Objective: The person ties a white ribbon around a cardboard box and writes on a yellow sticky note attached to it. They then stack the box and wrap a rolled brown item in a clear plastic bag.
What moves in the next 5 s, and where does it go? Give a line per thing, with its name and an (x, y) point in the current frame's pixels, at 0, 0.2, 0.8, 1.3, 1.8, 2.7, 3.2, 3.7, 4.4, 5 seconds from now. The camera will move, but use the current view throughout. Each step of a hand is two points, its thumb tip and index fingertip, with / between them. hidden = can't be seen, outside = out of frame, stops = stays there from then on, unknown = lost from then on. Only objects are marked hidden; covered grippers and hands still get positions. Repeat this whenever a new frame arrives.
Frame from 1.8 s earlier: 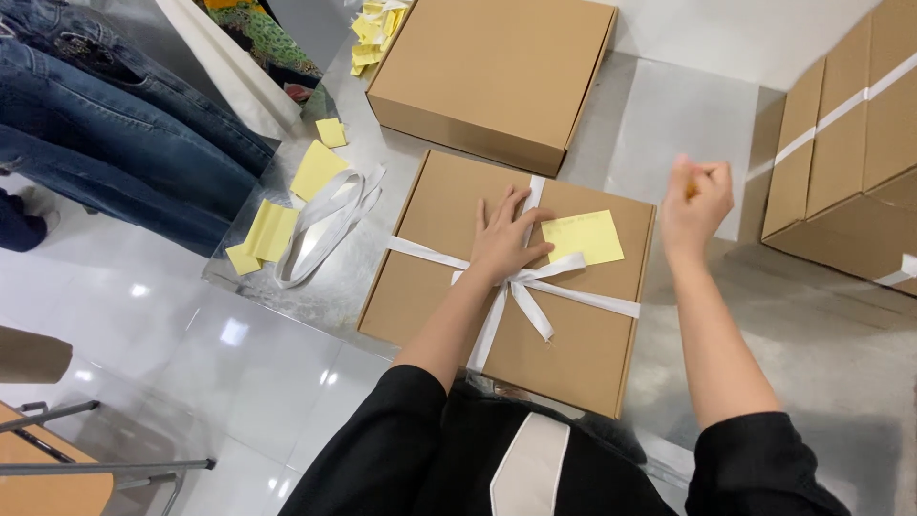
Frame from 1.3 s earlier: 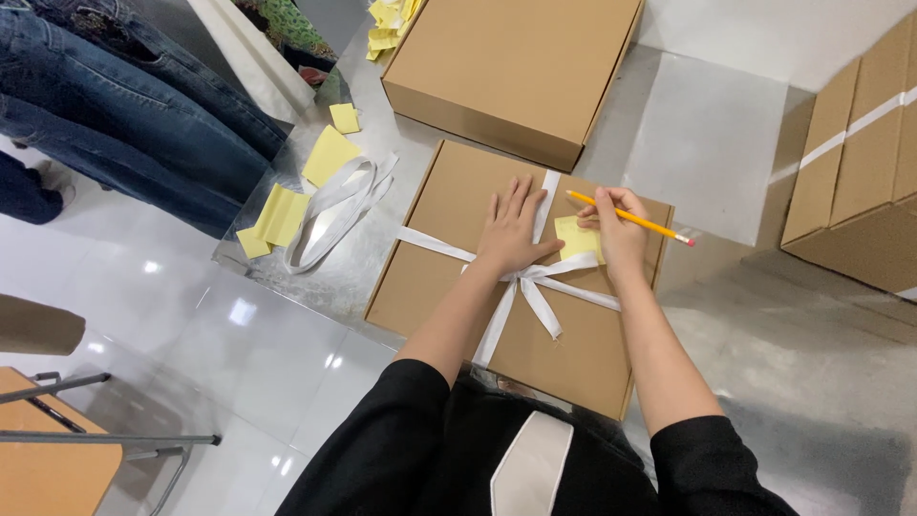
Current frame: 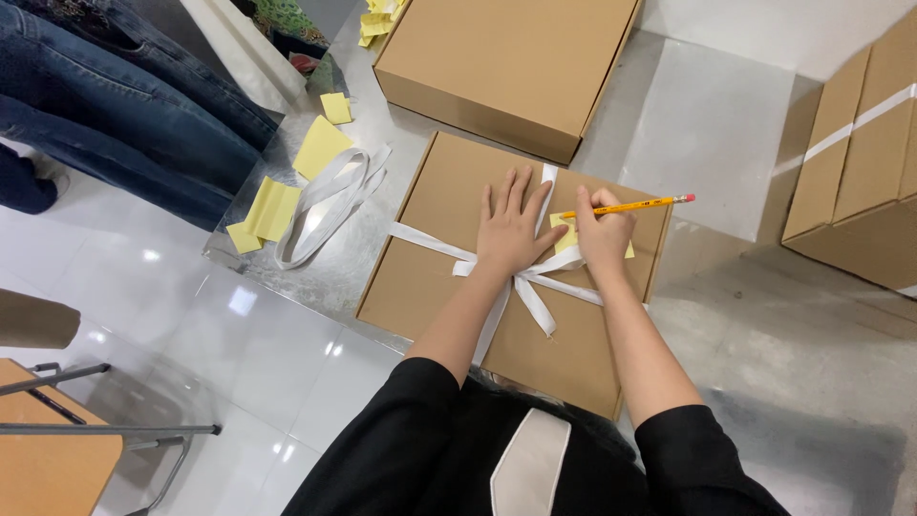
yellow pencil with pink eraser: (625, 208) (625, 207) (629, 208) (654, 207) (643, 205) (650, 205) (653, 206) (656, 207) (681, 207) (667, 206)
right hand: (581, 189)/(582, 216) (581, 190)/(581, 217) (589, 188)/(585, 215) (614, 184)/(603, 208) (588, 188)/(589, 213) (603, 188)/(600, 211) (608, 187)/(603, 211) (611, 186)/(606, 211) (630, 181)/(623, 204) (611, 182)/(610, 209)

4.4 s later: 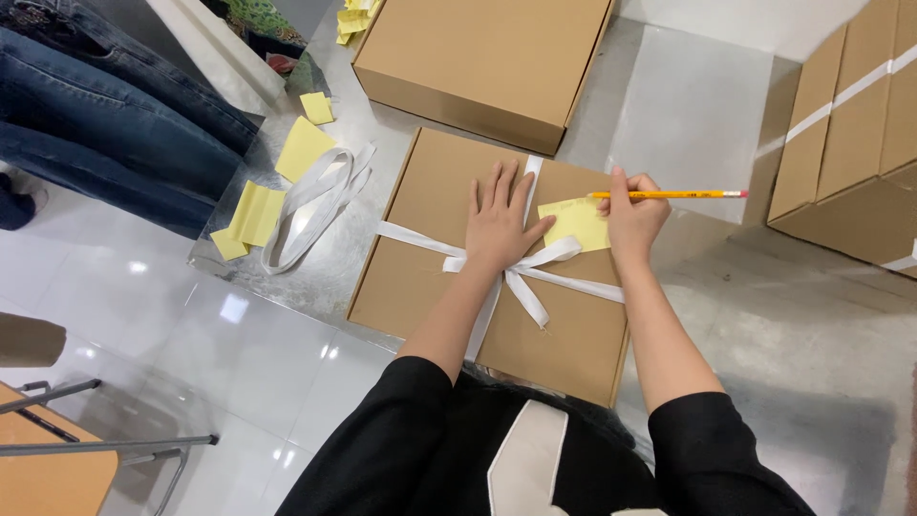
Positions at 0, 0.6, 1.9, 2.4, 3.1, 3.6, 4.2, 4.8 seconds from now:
yellow pencil with pink eraser: (668, 193) (654, 192) (654, 200) (646, 197) (650, 191) (665, 186) stops
right hand: (616, 169)/(610, 193) (597, 171)/(597, 198) (591, 178)/(593, 201) (587, 179)/(591, 198) (595, 176)/(595, 200) (610, 170)/(603, 194) (607, 172)/(603, 196) (614, 170)/(610, 195)

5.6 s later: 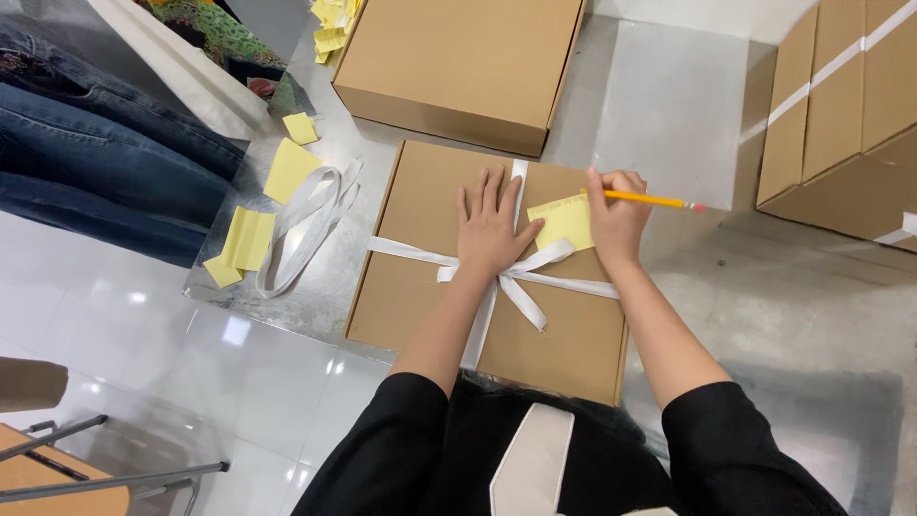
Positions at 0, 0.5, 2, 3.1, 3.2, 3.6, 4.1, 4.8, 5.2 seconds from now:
yellow pencil with pink eraser: (642, 198) (603, 189) (604, 189) (651, 225) (639, 228) (616, 225) (605, 220) (583, 218) (577, 213)
yellow sticky note with writing: (565, 224) (565, 224) (565, 224) (570, 228) (574, 229) (569, 231) (560, 228) (545, 218) (546, 215)
left hand: (543, 221)/(518, 179) (545, 229)/(521, 181) (539, 229)/(518, 184) (540, 230)/(519, 185) (540, 231)/(520, 185) (533, 236)/(501, 202) (514, 210)/(505, 214) (511, 218)/(501, 225) (509, 223)/(520, 201)
right hand: (593, 168)/(592, 190) (551, 188)/(557, 209) (550, 188)/(556, 209) (628, 176)/(608, 174) (627, 182)/(618, 181) (598, 201)/(601, 195) (592, 194)/(594, 197) (569, 188)/(579, 192) (562, 190)/(578, 194)

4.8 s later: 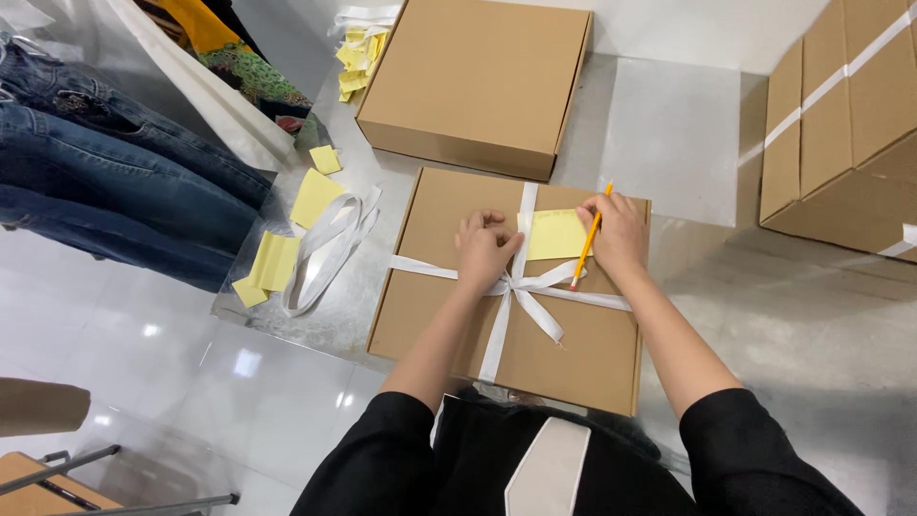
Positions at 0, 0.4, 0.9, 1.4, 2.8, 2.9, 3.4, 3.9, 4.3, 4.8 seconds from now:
yellow pencil with pink eraser: (592, 235) (585, 231) (538, 265) (575, 255) (381, 200) (368, 189) (386, 160) stops
left hand: (522, 237)/(514, 244) (521, 241)/(531, 220) (520, 243)/(524, 230) (518, 239)/(528, 220) (341, 204)/(349, 205) (330, 193)/(337, 192) (361, 160)/(359, 149) (371, 179)/(375, 170) (387, 261)/(392, 254) (388, 261)/(405, 274)
right hand: (577, 208)/(586, 211) (570, 210)/(585, 213) (528, 236)/(521, 219) (561, 234)/(568, 208) (393, 207)/(414, 173) (395, 211)/(412, 172) (405, 212)/(404, 194) (408, 207)/(404, 195) (593, 238)/(598, 226) (639, 396)/(626, 397)

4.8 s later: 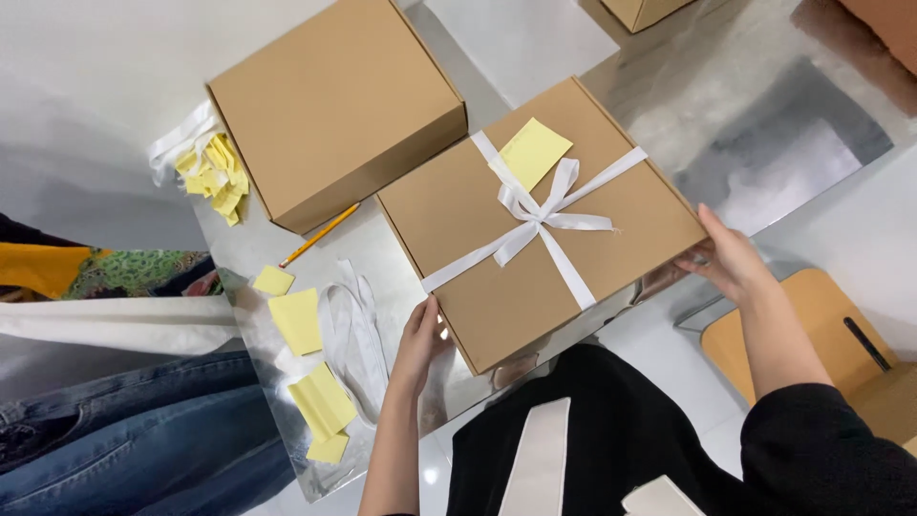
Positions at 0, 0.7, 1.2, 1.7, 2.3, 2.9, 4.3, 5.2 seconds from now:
cardboard box tied with white ribbon: (540, 221) (596, 137) outside outside outside outside outside hidden
left hand: (432, 296)/(448, 297) (469, 259)/(461, 240) outside outside outside outside (558, 225)/(504, 193) (554, 226)/(502, 196)
right hand: (696, 206)/(683, 220) (826, 127)/(812, 123) outside outside outside outside (546, 184)/(534, 152) (565, 139)/(559, 126)

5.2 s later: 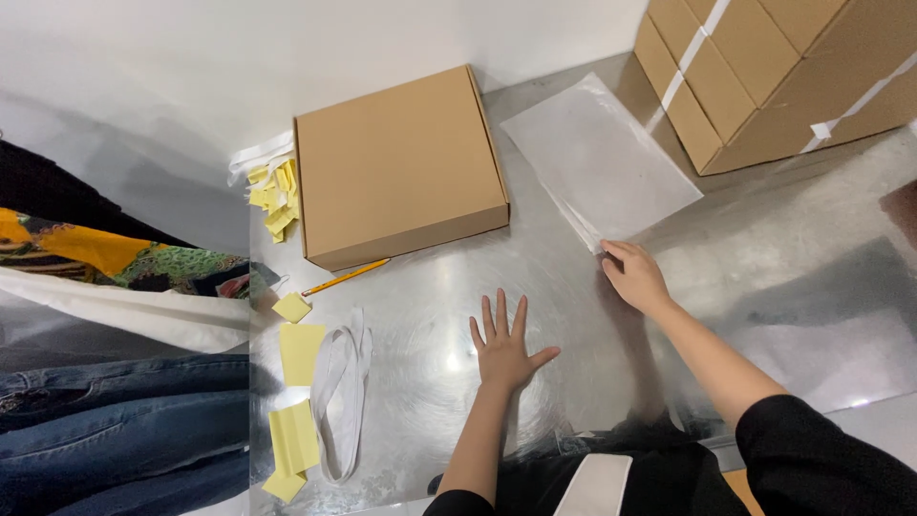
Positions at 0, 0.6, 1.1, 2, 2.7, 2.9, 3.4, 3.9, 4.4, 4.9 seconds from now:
clear plastic bag: (600, 161) (654, 302) (689, 272) (629, 244) (630, 234) (634, 236) (631, 254) (634, 257) (684, 238) (686, 243)
left hand: (562, 348)/(523, 297) (594, 343)/(594, 293) (614, 388)/(616, 398) (608, 378)/(601, 359) (602, 368)/(596, 364) (599, 371)/(593, 364) (706, 375)/(714, 346) (745, 343)/(745, 340) (646, 356)/(644, 359) (640, 377)/(622, 359)
right hand: (603, 259)/(601, 242) (793, 303)/(770, 305) (888, 206)/(872, 184) (715, 311)/(702, 299) (784, 329)/(778, 328) (779, 327)/(773, 333) (771, 327)/(761, 334) (748, 330)/(740, 340) (813, 323)/(824, 339) (831, 308)/(831, 320)

